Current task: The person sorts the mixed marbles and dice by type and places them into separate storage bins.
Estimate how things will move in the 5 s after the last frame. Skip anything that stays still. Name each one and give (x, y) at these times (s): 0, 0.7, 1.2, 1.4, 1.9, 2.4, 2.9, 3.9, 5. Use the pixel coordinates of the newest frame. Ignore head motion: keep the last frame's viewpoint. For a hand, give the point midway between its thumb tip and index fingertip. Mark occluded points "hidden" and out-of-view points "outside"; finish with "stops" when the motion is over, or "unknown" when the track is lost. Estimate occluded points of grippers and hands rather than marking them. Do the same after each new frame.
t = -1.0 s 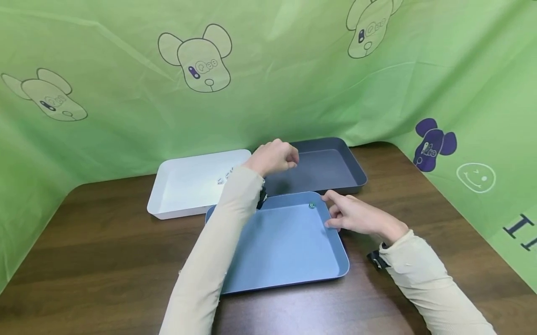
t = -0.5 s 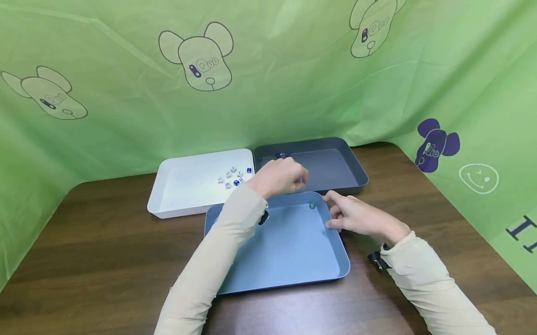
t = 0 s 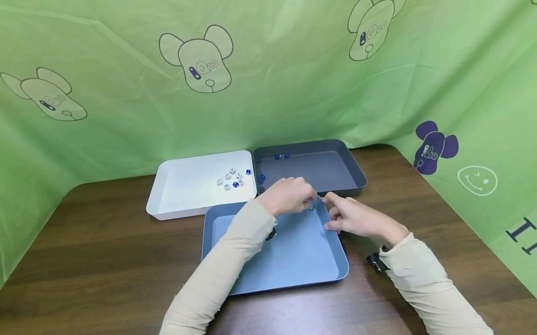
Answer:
left hand: (327, 203) (326, 207) (323, 213) (324, 213) (324, 212) (326, 206) (316, 178) (304, 157) (296, 141)

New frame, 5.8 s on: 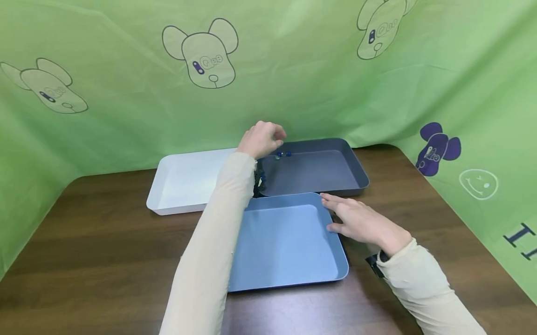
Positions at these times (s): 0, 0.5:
left hand: (299, 140) (287, 155)

